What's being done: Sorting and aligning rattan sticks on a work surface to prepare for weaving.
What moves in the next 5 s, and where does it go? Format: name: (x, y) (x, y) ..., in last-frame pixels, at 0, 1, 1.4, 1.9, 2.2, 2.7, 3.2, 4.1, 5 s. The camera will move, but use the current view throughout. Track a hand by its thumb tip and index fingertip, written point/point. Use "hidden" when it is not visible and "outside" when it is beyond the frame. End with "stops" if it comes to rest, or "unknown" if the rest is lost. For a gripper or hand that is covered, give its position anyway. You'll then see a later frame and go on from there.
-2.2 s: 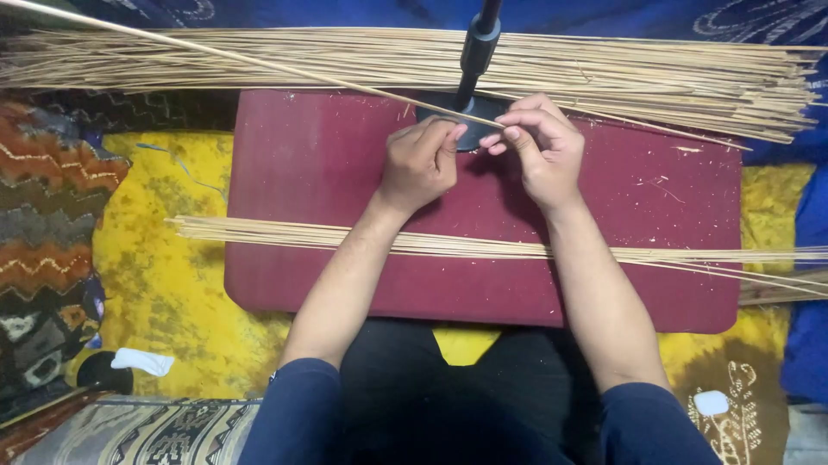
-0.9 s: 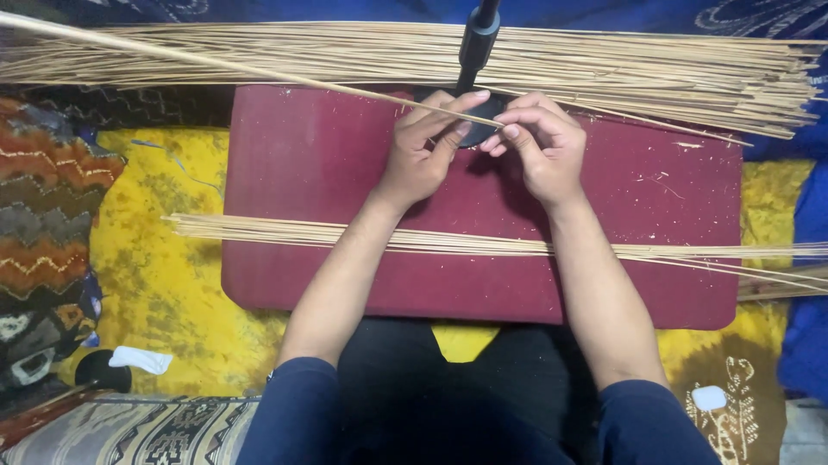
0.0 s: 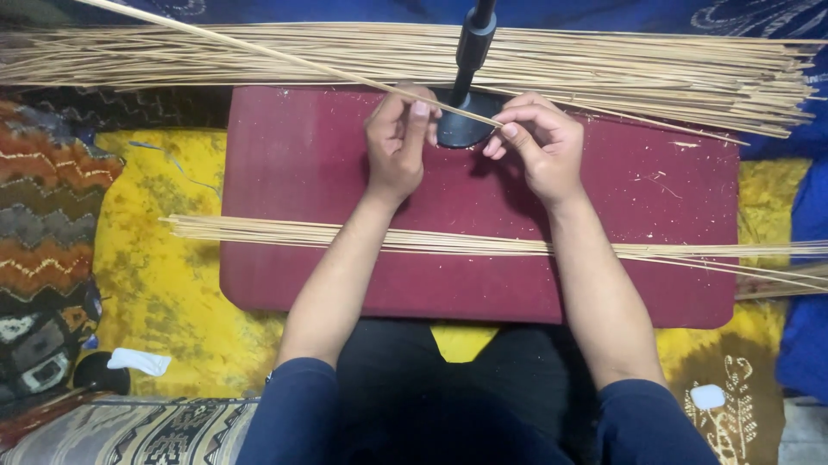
long thin rattan stick: (304, 62) (479, 47) (466, 51) (480, 52) (458, 58) (442, 58) (428, 51) (383, 28) (351, 33)
left hand: (421, 99)/(436, 112) (468, 124)/(475, 121) (465, 123)/(482, 116) (457, 107)/(464, 120) (457, 109)/(482, 128) (466, 114)/(469, 137) (461, 107)/(463, 138) (400, 84)/(415, 124) (248, 71)/(286, 91)
right hand: (506, 120)/(496, 118) (466, 145)/(471, 147) (468, 148)/(470, 151) (469, 149)/(468, 152) (468, 151)/(468, 151) (467, 154)/(468, 156) (465, 153)/(466, 156) (480, 140)/(478, 144) (487, 131)/(484, 136)

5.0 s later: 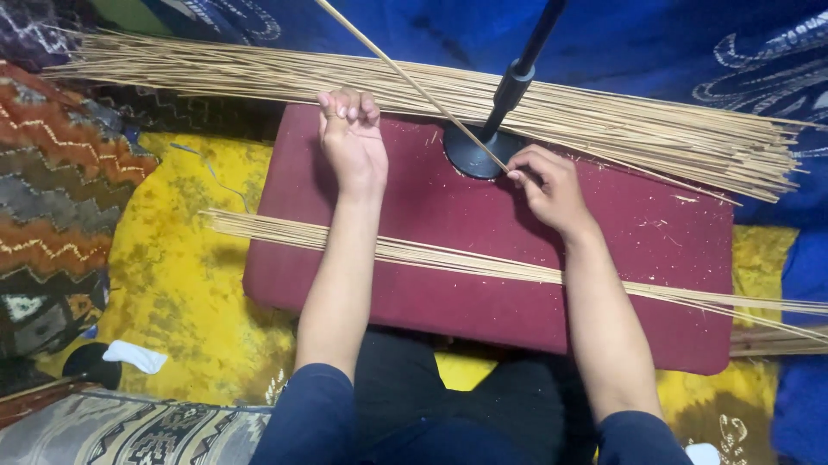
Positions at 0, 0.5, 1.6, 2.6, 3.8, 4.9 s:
long thin rattan stick: (401, 74) (430, 81) (293, 93) (324, 124) (388, 68) (319, 82)
left hand: (312, 92)/(340, 113) (325, 91)/(341, 111) (385, 107)/(384, 150) (390, 103)/(366, 146) (401, 111)/(382, 150) (405, 119)/(429, 61)
right hand: (508, 169)/(506, 173) (520, 172)/(511, 165) (577, 145)/(568, 129) (660, 130)/(657, 123) (702, 142)/(699, 127) (569, 147)/(560, 134)

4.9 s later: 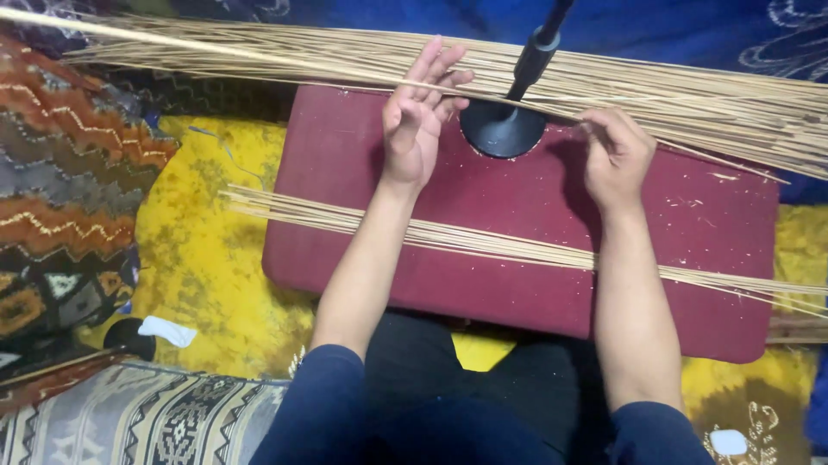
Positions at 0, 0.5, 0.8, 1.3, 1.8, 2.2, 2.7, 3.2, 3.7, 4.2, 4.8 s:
long thin rattan stick: (323, 68) (449, 72) (455, 80) (462, 86) (454, 90) (460, 91) (440, 90) (485, 82) (483, 60) (489, 68) (788, 305)
left hand: (412, 106)/(438, 42) (411, 104)/(408, 76) (422, 100)/(408, 50) (422, 87)/(429, 87) (437, 95)/(420, 58) (422, 84)/(424, 84) (406, 86)/(411, 89) (349, 76)/(357, 72) (361, 77)/(377, 100) (542, 183)/(536, 128) (560, 331)/(574, 329)
right hand: (588, 130)/(578, 117) (574, 132)/(564, 119) (573, 135)/(561, 122) (570, 135)/(558, 124) (573, 143)/(555, 124) (571, 141)/(554, 123) (572, 150)/(551, 126) (579, 132)/(568, 120) (598, 122)/(595, 110) (550, 146)/(546, 148) (624, 345)/(608, 308)

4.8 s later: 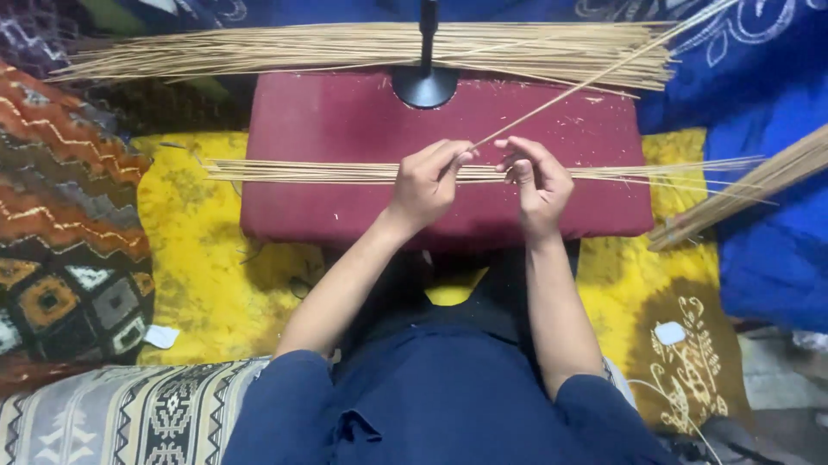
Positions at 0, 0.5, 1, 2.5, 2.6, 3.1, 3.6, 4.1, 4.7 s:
long thin rattan stick: (602, 74) (616, 175) (533, 197) (441, 210) (448, 211) (445, 212) (431, 195) (444, 203) (446, 206)
left hand: (470, 154)/(480, 152) (374, 247)/(376, 249) (438, 232)/(434, 233) (353, 200)/(355, 203) (361, 198)/(361, 199) (362, 195)/(365, 193) (325, 197)/(329, 194) (387, 206)/(386, 205) (340, 212)/(338, 216)
right hand: (521, 159)/(508, 140) (584, 184)/(565, 184) (501, 205)/(484, 209) (579, 234)/(574, 233) (543, 237)/(543, 233) (449, 216)/(446, 207) (457, 202)/(452, 194) (462, 206)/(454, 202) (466, 208)/(461, 209)

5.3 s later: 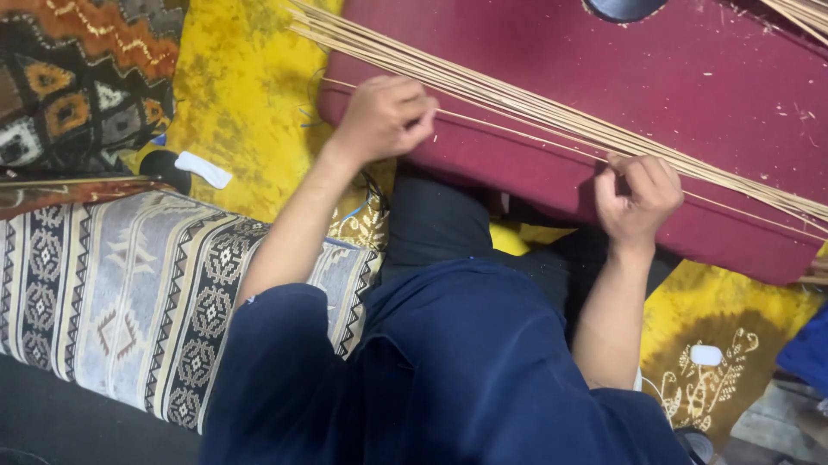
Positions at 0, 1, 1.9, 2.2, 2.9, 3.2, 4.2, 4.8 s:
long thin rattan stick: (582, 154) (590, 157) (603, 163) (616, 171) (606, 168) (590, 160) (601, 161) (584, 150)
left hand: (425, 102)/(427, 113) (555, 151)/(547, 150) (544, 151)/(539, 147) (527, 140)/(526, 138) (473, 129)/(477, 131) (532, 137)/(530, 137) (523, 135)/(523, 139) (550, 115)/(558, 119)
right hand: (612, 167)/(613, 168) (606, 159)/(601, 161) (597, 162)/(599, 168) (599, 162)/(601, 171) (594, 159)/(597, 171) (593, 159)/(592, 170) (593, 157)/(591, 159) (601, 162)/(596, 158)

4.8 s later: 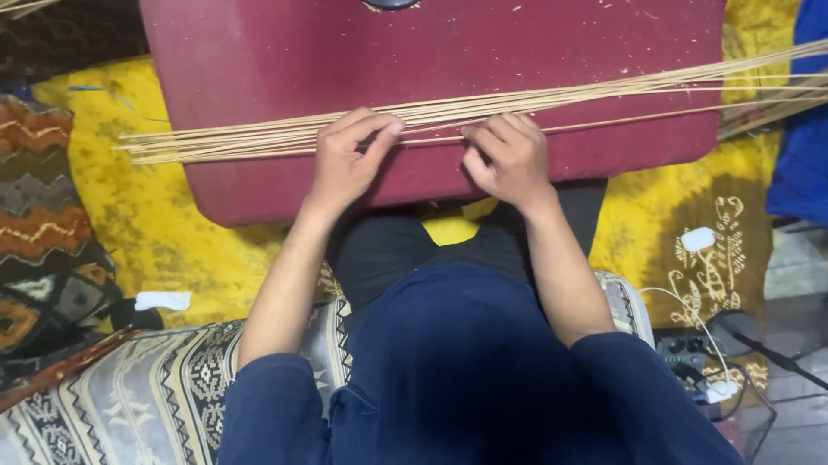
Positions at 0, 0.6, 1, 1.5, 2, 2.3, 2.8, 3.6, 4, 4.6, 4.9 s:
long thin rattan stick: (446, 138) (446, 137) (442, 135) (417, 149) (388, 138) (370, 156) (321, 158) (392, 158) (404, 151) (399, 152) (419, 156)
left hand: (395, 126)/(404, 126) (414, 142)/(419, 125) (370, 144)/(378, 141) (410, 147)/(418, 146) (305, 144)/(310, 146) (392, 152)/(403, 153) (317, 163)/(333, 155) (331, 165)/(348, 171) (366, 161)/(379, 153) (363, 157)/(372, 156) (394, 161)/(404, 157)
right hand: (472, 137)/(465, 137) (468, 137)/(463, 134) (500, 132)/(493, 130) (464, 145)/(466, 143) (567, 131)/(565, 130) (477, 145)/(483, 143) (596, 137)/(593, 134) (561, 145)/(555, 139) (474, 143)/(474, 136) (508, 130)/(502, 127) (475, 148)/(481, 143)

